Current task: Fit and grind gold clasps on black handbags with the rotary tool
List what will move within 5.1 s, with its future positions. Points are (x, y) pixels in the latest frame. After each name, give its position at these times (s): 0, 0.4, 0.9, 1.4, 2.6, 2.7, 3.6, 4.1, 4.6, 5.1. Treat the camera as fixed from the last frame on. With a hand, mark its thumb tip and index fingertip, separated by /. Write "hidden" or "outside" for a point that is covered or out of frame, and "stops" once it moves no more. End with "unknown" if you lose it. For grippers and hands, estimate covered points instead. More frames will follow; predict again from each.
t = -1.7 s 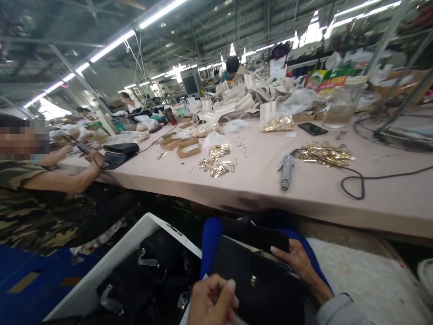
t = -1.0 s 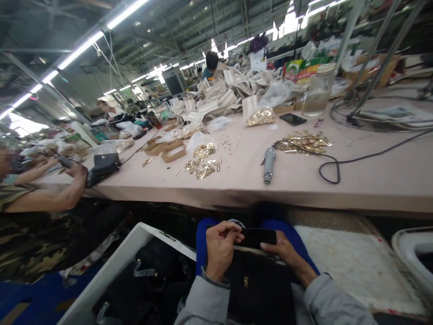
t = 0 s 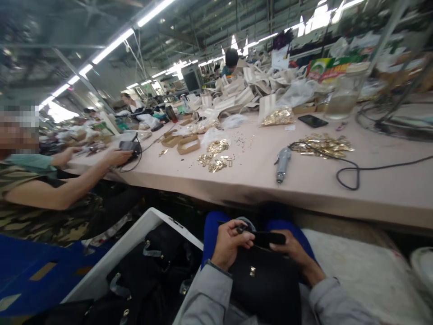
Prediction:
left hand: (251, 236)/(246, 227) (246, 225)/(247, 228) (251, 230)/(247, 229) (254, 236)/(254, 237) (254, 238)/(258, 235) (253, 238)/(257, 235) (253, 242)/(254, 246) (255, 241)/(254, 257) (254, 240)/(255, 252) (255, 246)/(256, 252)
right hand: (271, 246)/(271, 246) (275, 243)/(275, 229) (289, 224)/(285, 223) (254, 239)/(257, 241) (252, 232)/(249, 233) (252, 232)/(250, 232) (251, 232)/(254, 233) (251, 234)/(254, 237) (253, 234)/(255, 237) (256, 231)/(258, 236)

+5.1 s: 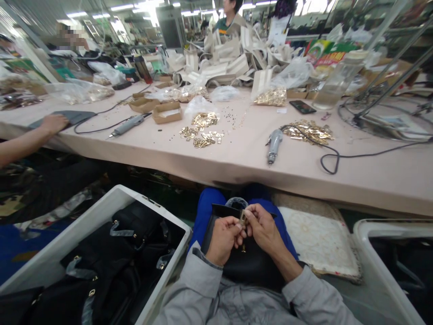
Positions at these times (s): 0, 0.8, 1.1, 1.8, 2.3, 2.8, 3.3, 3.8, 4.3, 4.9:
gold clasp plate: (243, 219) (243, 220) (246, 220) (245, 223) (243, 228) (242, 232) (246, 219) stops
left hand: (243, 224)/(244, 229) (245, 216)/(245, 220) (246, 219)/(246, 222) (246, 221)/(247, 226) (242, 222)/(241, 229) (239, 230)/(238, 232) (239, 222)/(240, 229) (246, 225)/(248, 220) (242, 222)/(245, 222) (242, 224)/(246, 228)
right hand: (245, 210)/(246, 215) (245, 212)/(246, 218) (247, 212)/(249, 218) (245, 214)/(247, 218) (242, 219)/(243, 222) (248, 232)/(241, 229) (248, 224)/(251, 232) (246, 228)/(252, 233) (247, 224)/(252, 235) (247, 215)/(253, 236)

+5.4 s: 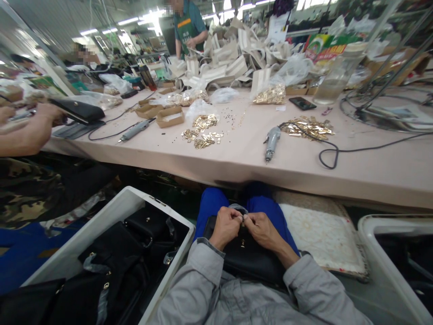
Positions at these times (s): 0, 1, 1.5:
left hand: (241, 219)/(243, 225) (238, 230)/(241, 223) (240, 230)/(241, 223)
right hand: (244, 217)/(251, 229) (243, 231)/(248, 233) (244, 226)/(248, 234)

